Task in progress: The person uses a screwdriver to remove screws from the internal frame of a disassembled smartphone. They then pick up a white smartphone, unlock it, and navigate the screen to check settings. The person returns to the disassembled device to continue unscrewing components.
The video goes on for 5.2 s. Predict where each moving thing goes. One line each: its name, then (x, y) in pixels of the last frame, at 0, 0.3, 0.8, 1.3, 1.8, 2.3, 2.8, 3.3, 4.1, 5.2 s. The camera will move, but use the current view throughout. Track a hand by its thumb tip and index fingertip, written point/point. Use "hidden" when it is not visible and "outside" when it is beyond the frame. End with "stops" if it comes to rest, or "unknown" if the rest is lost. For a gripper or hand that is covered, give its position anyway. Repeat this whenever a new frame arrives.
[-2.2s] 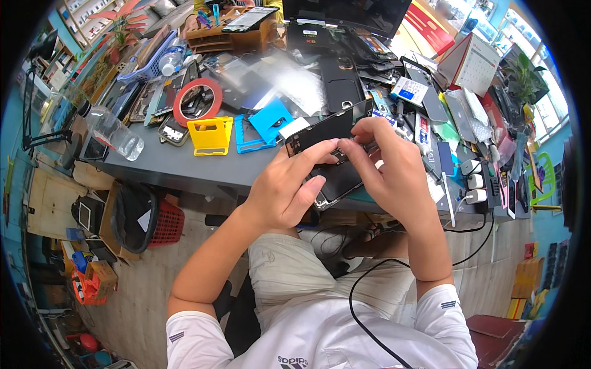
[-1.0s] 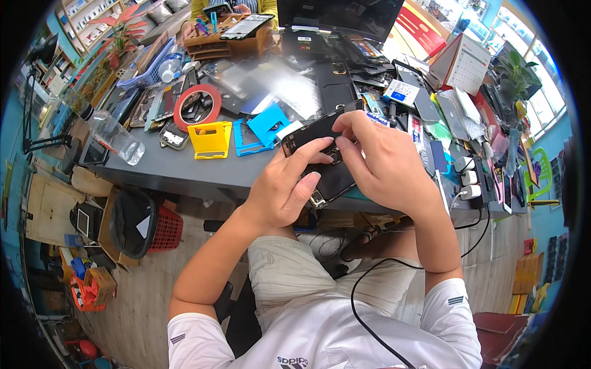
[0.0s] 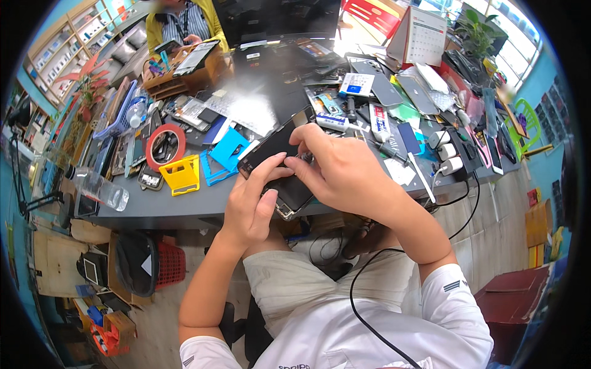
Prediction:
disassembled black smartphone: (285, 173) (286, 171) (298, 167) (306, 172) (312, 173) (309, 177) (305, 174) stops
white smartphone: (494, 154) (494, 154) (494, 154) (493, 153) (493, 151) (522, 172) (504, 154) (491, 180) (483, 214) (483, 217)
left hand: (271, 192)/(277, 155) (270, 192)/(277, 156) (266, 193)/(268, 156) (266, 196)/(267, 171) (285, 208)/(289, 176) (291, 213)/(290, 170) (242, 183)/(227, 133) (207, 165)/(216, 131) (214, 169)/(214, 133) (213, 169)/(211, 134)
right hand: (294, 162)/(303, 145) (296, 164)/(303, 148) (372, 143)/(372, 132) (476, 134)/(489, 137) (485, 156)/(490, 149) (517, 173)/(522, 163) (513, 160)/(500, 141) (499, 179)/(489, 162) (485, 218)/(483, 202) (484, 212)/(480, 208)

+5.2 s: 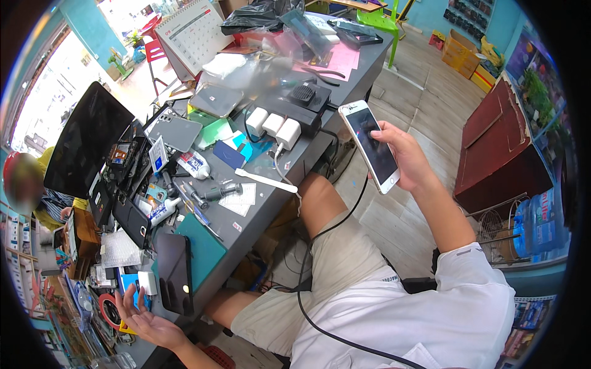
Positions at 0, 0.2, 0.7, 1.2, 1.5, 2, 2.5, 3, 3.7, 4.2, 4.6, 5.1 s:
white smartphone: (370, 147) (369, 147) (368, 148) (365, 149) (362, 149) (362, 150) (355, 146) (356, 149) (357, 150) (357, 151) (357, 152) (367, 159)
left hand: (134, 315)/(117, 292) (136, 314)/(117, 292) (174, 308)/(133, 285) (198, 305)/(149, 279) stops
right hand: (374, 132)/(367, 130) (373, 133)/(367, 131) (372, 136)/(367, 132) (381, 128)/(365, 130) (381, 128)/(364, 130) (376, 134)/(362, 131) (377, 159)/(358, 127) (375, 145)/(357, 131) (373, 134)/(357, 132) (373, 134)/(357, 132) (373, 134)/(357, 132) (375, 127)/(356, 135)

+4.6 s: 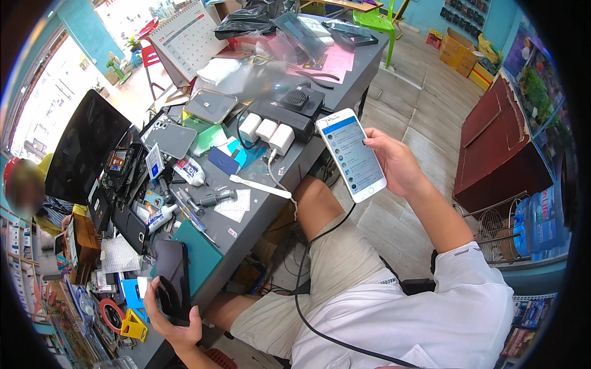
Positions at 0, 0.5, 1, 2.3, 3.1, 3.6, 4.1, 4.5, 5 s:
white smartphone: (352, 155) (362, 163) (357, 161) (352, 161) (353, 159) (353, 151) stops
right hand: (368, 137)/(352, 135) (370, 130)/(351, 138) (373, 131)/(349, 141) (368, 143)/(351, 141) (362, 155)/(352, 142) (366, 156)/(354, 135) (367, 148)/(357, 132) stops

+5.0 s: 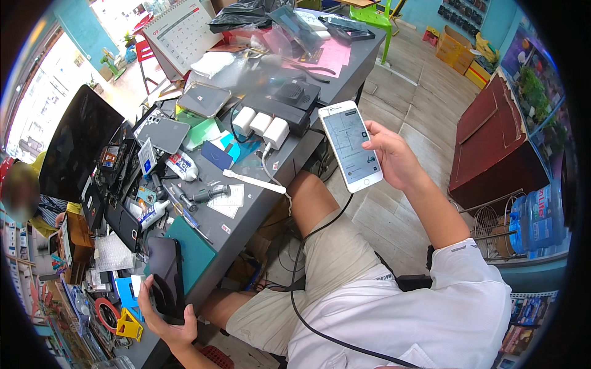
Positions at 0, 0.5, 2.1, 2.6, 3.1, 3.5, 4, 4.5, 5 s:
white smartphone: (351, 147) (348, 146) (349, 147) (349, 147) (350, 148) (350, 148) (350, 149) (378, 126) (369, 70)
right hand: (366, 142)/(352, 128) (367, 152)/(350, 128) (367, 154)/(350, 130) (367, 153)/(350, 129) (365, 131)/(354, 129) (364, 137)/(354, 131) (366, 139)/(354, 131) (369, 125)/(373, 107) (355, 72)/(367, 64)

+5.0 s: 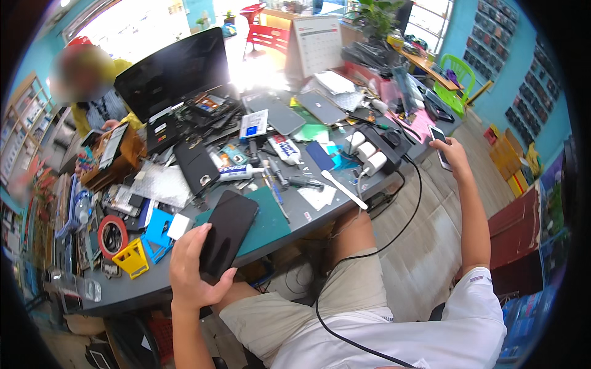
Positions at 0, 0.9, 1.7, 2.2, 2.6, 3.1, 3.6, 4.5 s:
white smartphone: (441, 148) (427, 125) (428, 121) (425, 123) stops
pale blue phone back cover: (277, 114) (277, 114) (277, 114) (277, 114) (277, 114) (277, 114) (277, 114) (298, 92)
left hand: (228, 268)/(204, 227) (226, 264)/(195, 221) (206, 246)/(172, 215) (188, 251)/(173, 216) (183, 246)/(173, 219) (185, 237)/(179, 222) stops
right hand: (432, 144)/(440, 141) (413, 117)/(430, 121) (420, 121)/(437, 118) (375, 151)/(385, 128) (274, 196)/(274, 180) (293, 169)/(279, 165) (296, 183)/(278, 177) (318, 96)/(312, 99)

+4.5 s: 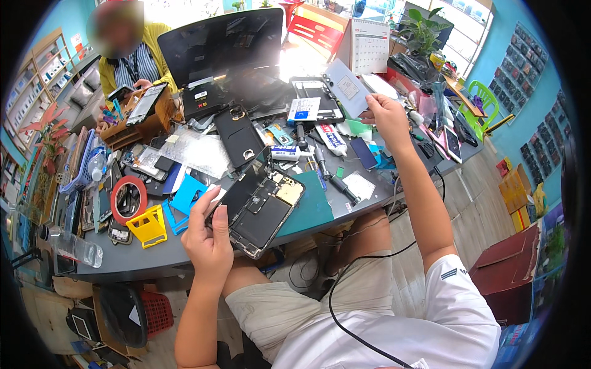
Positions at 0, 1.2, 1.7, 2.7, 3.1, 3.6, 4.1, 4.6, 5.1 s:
disassembled black smartphone: (259, 207) (257, 209) (252, 212) (246, 209) (251, 208) (249, 206) (252, 208) (239, 207) (229, 204)
white smartphone: (452, 144) (452, 144) (452, 144) (452, 144) (452, 144) (448, 143) (461, 138) (461, 229) (441, 242)
pale blue phone back cover: (347, 89) (338, 172) (345, 191) (363, 102) stops
left hand: (220, 208)/(215, 191) (212, 212)/(208, 194) (201, 213)/(199, 193) (201, 210)/(197, 190) (205, 210)/(202, 191) (204, 213)/(200, 191) (217, 218)/(202, 189) (202, 216)/(188, 190) (190, 214)/(181, 190)
right hand: (367, 96)/(360, 97) (381, 206)/(364, 195) (380, 228)/(365, 211) (368, 118)/(380, 98) (368, 157)/(369, 147) (443, 137)/(454, 143) (454, 145)/(459, 140) (485, 228)/(470, 217) (460, 238)/(450, 230)

